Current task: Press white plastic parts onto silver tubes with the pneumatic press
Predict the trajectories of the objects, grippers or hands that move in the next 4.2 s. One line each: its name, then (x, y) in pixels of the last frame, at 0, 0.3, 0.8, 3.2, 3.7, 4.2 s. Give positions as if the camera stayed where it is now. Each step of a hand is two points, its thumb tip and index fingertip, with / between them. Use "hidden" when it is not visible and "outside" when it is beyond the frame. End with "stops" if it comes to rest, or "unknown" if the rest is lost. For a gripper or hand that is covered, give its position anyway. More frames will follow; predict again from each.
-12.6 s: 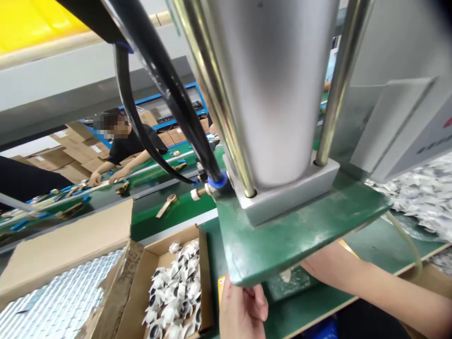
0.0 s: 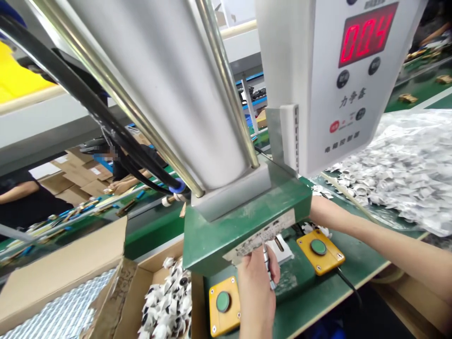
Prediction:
silver metal tube: (268, 268) (260, 284) (239, 320) hidden hidden (259, 285)
white plastic part: hidden (292, 243) (269, 248) hidden hidden hidden
left hand: (259, 232)/(269, 244) (250, 247)/(259, 251) (224, 282)/(237, 276) unknown
right hand: (303, 204)/(296, 204) (305, 240)/(288, 235) (277, 253)/(264, 257) (259, 223)/(257, 227) (247, 216)/(249, 224) (316, 211)/(312, 217)

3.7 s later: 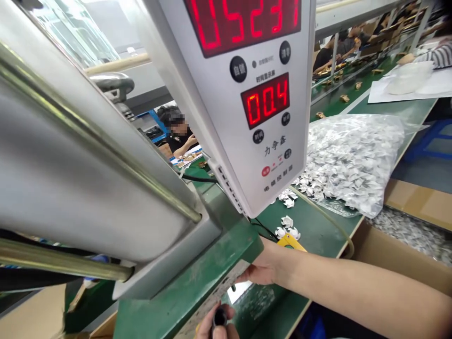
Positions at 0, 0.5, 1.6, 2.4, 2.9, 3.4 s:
silver metal tube: hidden (237, 326) outside hidden hidden outside
white plastic part: hidden (297, 237) hidden hidden hidden (276, 260)
right hand: (217, 247)/(221, 255) (283, 223)/(281, 228) (265, 267)/(257, 274) (273, 271)/(263, 259) (298, 265)/(285, 252) (260, 272)/(264, 270)

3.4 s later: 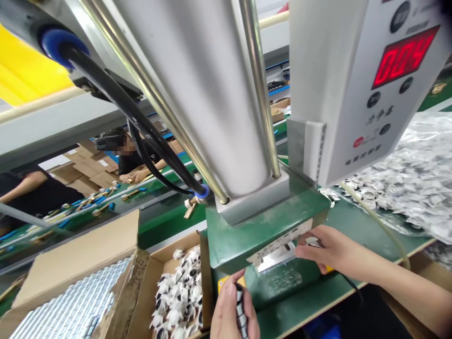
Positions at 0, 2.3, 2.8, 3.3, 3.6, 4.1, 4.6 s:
silver metal tube: (241, 313) hidden hidden (257, 286) (277, 261) (280, 263) (277, 266)
white plastic part: hidden (226, 271) (161, 271) hidden hidden hidden hidden
left hand: (234, 276)/(244, 269) (236, 304)/(257, 297) (220, 323)/(240, 306) (251, 256)/(257, 264) (271, 233)/(265, 245) (273, 235)/(266, 246) (268, 235)/(270, 247)
right hand: (295, 246)/(296, 248) (224, 258)/(229, 268) (156, 277)/(157, 271) (363, 196)/(354, 199) (337, 180)/(330, 182) (301, 193)/(290, 193) (318, 205)/(307, 197)

